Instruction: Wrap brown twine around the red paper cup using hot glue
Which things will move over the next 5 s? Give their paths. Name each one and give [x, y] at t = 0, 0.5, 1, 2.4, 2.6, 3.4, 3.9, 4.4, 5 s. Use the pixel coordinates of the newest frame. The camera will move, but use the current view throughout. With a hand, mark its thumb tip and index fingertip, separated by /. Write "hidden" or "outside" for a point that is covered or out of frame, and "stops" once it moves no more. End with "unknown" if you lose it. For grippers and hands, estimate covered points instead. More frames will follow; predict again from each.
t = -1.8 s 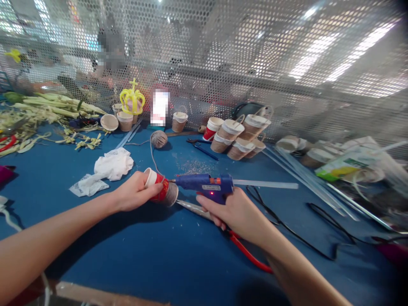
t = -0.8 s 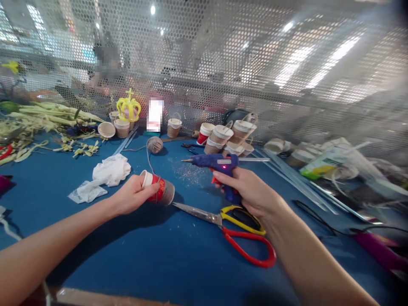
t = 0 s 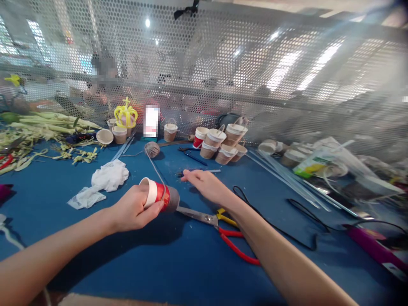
red paper cup wrapped with twine: [161, 196] [166, 204] [161, 203] [162, 205] [162, 206] [158, 193] [160, 191] [157, 199] [157, 196]
blue hot glue gun: [190, 173] [204, 177] stops
brown twine strand: [157, 170] [164, 175] [175, 176] [169, 180] [168, 180] [168, 172] [158, 172] stops
left hand: [161, 203]/[152, 213] [166, 205]/[153, 216] [164, 195]/[162, 201] [161, 207]/[155, 216] [161, 210]/[152, 218] [157, 187]/[160, 189] [162, 188]/[164, 192] [160, 179]/[165, 189] [167, 199]/[162, 197]
right hand: [183, 171]/[183, 184] [166, 181]/[165, 183] [176, 171]/[177, 174] [169, 181]/[170, 185] [167, 183]/[168, 187] [178, 167]/[172, 177] [185, 178]/[183, 184] [175, 208]/[181, 215] [171, 215]/[175, 221]

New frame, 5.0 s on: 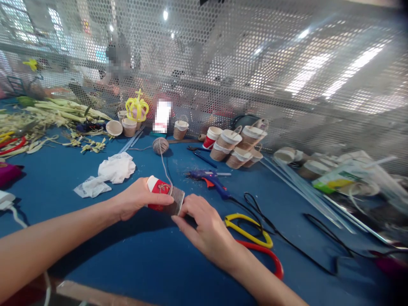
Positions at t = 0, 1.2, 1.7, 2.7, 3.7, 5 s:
red paper cup wrapped with twine: [164, 195] [168, 203] [160, 185] [163, 189] stops
blue hot glue gun: [208, 178] [208, 178] [208, 178] [208, 197] [207, 202] [201, 211]
left hand: [175, 199]/[169, 196] [174, 197]/[167, 204] [165, 180]/[164, 190] [165, 184]/[165, 194] [170, 183]/[175, 191] [165, 186]/[166, 193]
right hand: [178, 216]/[182, 223] [172, 219]/[170, 192] [214, 188]/[214, 184] [196, 205]/[200, 216] [197, 216]/[197, 222] [196, 216]/[198, 223]

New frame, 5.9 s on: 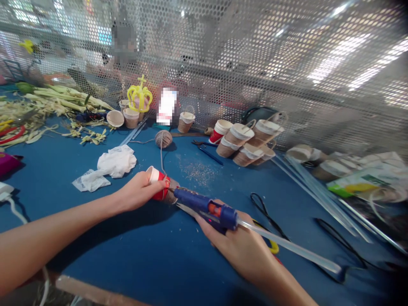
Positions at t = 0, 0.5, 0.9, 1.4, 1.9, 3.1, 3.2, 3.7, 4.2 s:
blue hot glue gun: [207, 209] [207, 209] [212, 202] [214, 197] [214, 196] [212, 203] [220, 195] [228, 167] [206, 169]
right hand: [200, 211]/[200, 220] [202, 217]/[198, 219] [202, 209]/[204, 219] [199, 205]/[212, 225] [200, 204]/[212, 224] [199, 213]/[206, 225] [202, 209]/[204, 214] [222, 170]/[224, 180] [205, 171]/[203, 177]

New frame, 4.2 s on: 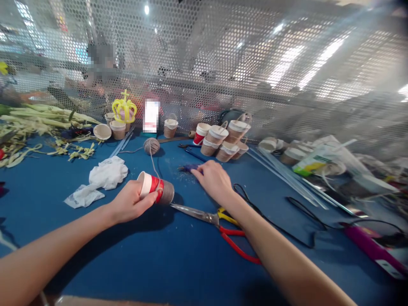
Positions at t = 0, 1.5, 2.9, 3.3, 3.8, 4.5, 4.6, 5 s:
red paper cup wrapped with twine: [156, 189] [164, 204] stops
blue hot glue gun: [193, 169] hidden [207, 172] stops
brown twine strand: [154, 166] [176, 173] [172, 176] [172, 176] [172, 176] [169, 178] stops
left hand: [157, 192]/[146, 203] [166, 198]/[164, 207] [162, 206]/[152, 220] [162, 207]/[149, 220] [161, 208]/[149, 221] [162, 209]/[149, 225] [161, 209]/[150, 225] [162, 207]/[150, 221]
right hand: [192, 170]/[192, 177] [174, 166]/[175, 175] [168, 175]/[170, 182] [168, 177]/[170, 184] [168, 177]/[171, 184] [166, 183]/[169, 189] stops

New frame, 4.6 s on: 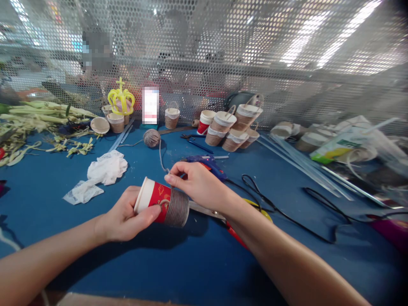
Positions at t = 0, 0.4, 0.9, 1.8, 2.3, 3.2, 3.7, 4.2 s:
red paper cup wrapped with twine: [163, 203] [162, 202] [161, 199] [155, 184] [161, 186] [158, 189] [158, 189] [154, 184]
brown twine strand: [167, 173] [166, 172] [165, 173] [156, 159] stops
left hand: [160, 206]/[148, 223] [161, 204]/[148, 219] [159, 190]/[161, 196] [157, 176]/[165, 177] [158, 174]/[168, 180] [164, 184]/[165, 185] [160, 183]/[162, 187] [156, 180]/[158, 183]
right hand: [166, 177]/[169, 183] [165, 177]/[169, 183] [169, 174]/[172, 185] [171, 176]/[179, 186] [179, 188]/[188, 195] [172, 194]/[181, 202] [172, 191]/[181, 198] [215, 148]/[215, 153]

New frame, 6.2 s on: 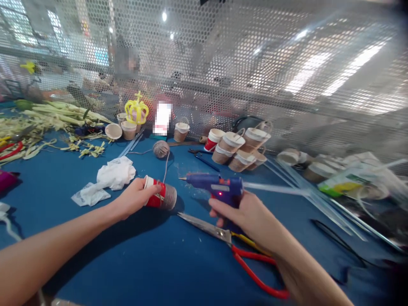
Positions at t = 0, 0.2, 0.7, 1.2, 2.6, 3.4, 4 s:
blue hot glue gun: [217, 187] [207, 201] [205, 210] [205, 210] [204, 212] [203, 216] [201, 219]
left hand: [162, 186]/[161, 195] [163, 188]/[161, 197] [166, 188]/[171, 197] [165, 188]/[169, 196] [166, 188]/[173, 197] [164, 190]/[161, 198] [163, 188]/[158, 196]
right hand: [208, 199]/[210, 202] [198, 210]/[196, 212] [198, 212]/[195, 215] [199, 214]/[194, 218] [197, 218]/[197, 222] [197, 222]/[196, 223] [196, 224]/[197, 230]

